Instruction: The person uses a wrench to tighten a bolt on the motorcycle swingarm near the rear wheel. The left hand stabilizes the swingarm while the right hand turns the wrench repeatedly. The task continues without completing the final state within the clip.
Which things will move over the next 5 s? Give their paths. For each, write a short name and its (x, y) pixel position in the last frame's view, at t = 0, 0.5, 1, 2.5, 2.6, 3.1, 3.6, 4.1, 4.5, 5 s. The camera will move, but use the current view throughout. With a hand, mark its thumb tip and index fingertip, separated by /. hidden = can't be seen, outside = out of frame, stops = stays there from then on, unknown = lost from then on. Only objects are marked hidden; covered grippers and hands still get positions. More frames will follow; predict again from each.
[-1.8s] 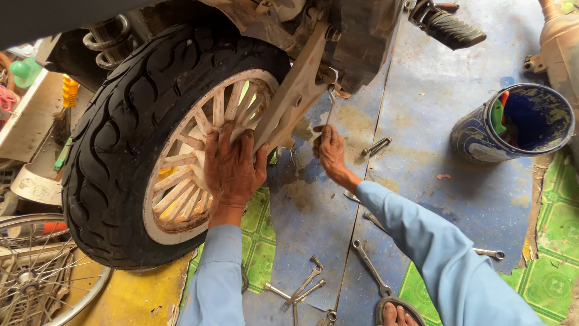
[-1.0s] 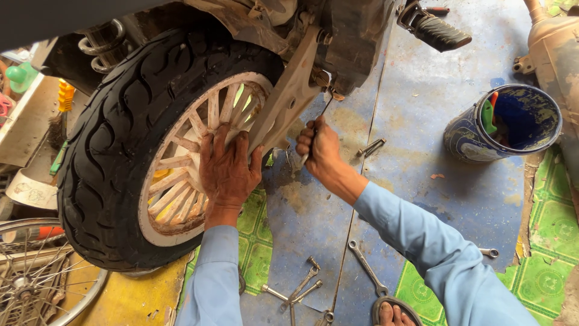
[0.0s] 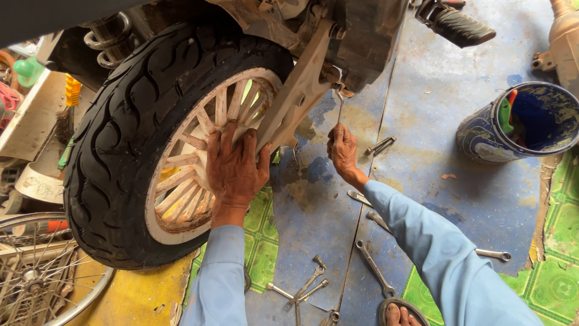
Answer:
silver offset ring wrench: (338, 125) (336, 121) (336, 117) (329, 124) (332, 125) (336, 121) (333, 120) (326, 119) (325, 121) (330, 127)
right hand: (337, 116)/(329, 133) (333, 113)/(325, 129) (334, 107)/(324, 124) (336, 115)/(325, 134) (337, 117)/(323, 136) (337, 113)/(324, 136) (333, 113)/(321, 135) (326, 105)/(328, 120) (331, 107)/(323, 122) (331, 127)/(322, 150)

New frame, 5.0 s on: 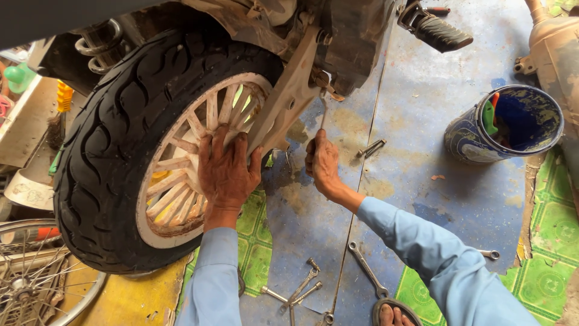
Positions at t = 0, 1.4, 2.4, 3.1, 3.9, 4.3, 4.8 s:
silver offset ring wrench: (321, 130) (320, 98) (335, 91) (339, 86) (320, 98) (331, 95) (337, 89)
right hand: (322, 130)/(314, 153) (325, 95)/(312, 122) (336, 93)/(329, 119) (338, 90)/(332, 112) (332, 83)/(312, 111) (336, 94)/(325, 124) (339, 92)/(332, 116)

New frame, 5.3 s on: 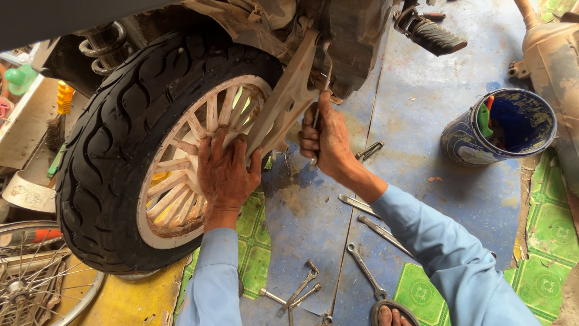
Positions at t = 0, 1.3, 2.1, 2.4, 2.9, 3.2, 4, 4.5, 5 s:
silver offset ring wrench: (321, 100) (332, 95) (315, 98) (319, 98) (331, 100) (334, 93) (332, 93) (318, 98) (330, 97)
right hand: (329, 95)/(313, 124) (334, 96)/(328, 124) (327, 83)/(310, 112) (330, 80)/(313, 109) (338, 95)/(325, 125) (336, 95)/(328, 121) (335, 94)/(327, 122) (330, 78)/(311, 107) (336, 91)/(322, 123)

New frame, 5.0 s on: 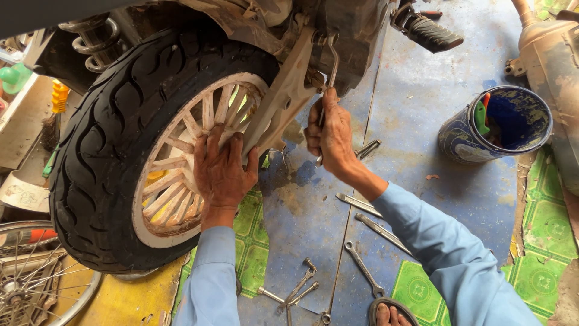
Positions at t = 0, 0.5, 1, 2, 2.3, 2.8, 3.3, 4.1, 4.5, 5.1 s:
silver offset ring wrench: (327, 95) (331, 89) (312, 97) (328, 93) (326, 81) (310, 93) (322, 95) (325, 81) (307, 88) (315, 93)
right hand: (333, 89)/(319, 121) (332, 91)/(326, 117) (323, 87)/(304, 117) (333, 83)/(318, 110) (327, 78)/(316, 102) (324, 60)/(309, 67) (334, 66)/(318, 71) (326, 71)/(311, 73) (324, 58)/(305, 61) (332, 58)/(315, 65)

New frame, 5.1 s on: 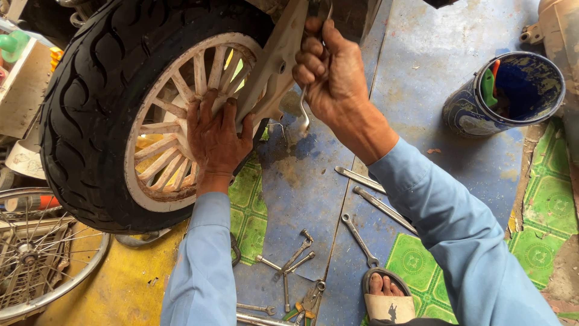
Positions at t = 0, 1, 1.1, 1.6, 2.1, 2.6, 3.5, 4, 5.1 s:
silver offset ring wrench: (313, 60) (322, 53) (315, 55) (309, 55) (327, 59) (323, 49) (315, 61) (327, 60) (305, 56)
right hand: (331, 21)/(313, 29) (328, 33)/(309, 47) (326, 31)/(304, 44) (328, 18)/(306, 23) (335, 36)/(315, 53) (329, 34)/(310, 46) (338, 27)/(315, 39) (338, 37)/(317, 54) (324, 20)/(301, 26)

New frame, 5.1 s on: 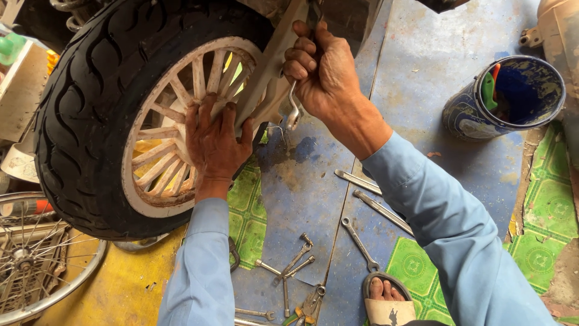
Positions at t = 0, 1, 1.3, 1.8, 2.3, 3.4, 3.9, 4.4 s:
silver offset ring wrench: (304, 60) (324, 60) (323, 53) (301, 60) (310, 68) (322, 59) (301, 62) (316, 68)
right hand: (324, 23)/(300, 29) (333, 41)/(314, 56) (329, 40)/(310, 45) (322, 26)/(298, 29) (336, 30)/(310, 34) (330, 41)/(308, 51) (322, 26)/(301, 29) (335, 36)/(313, 45)

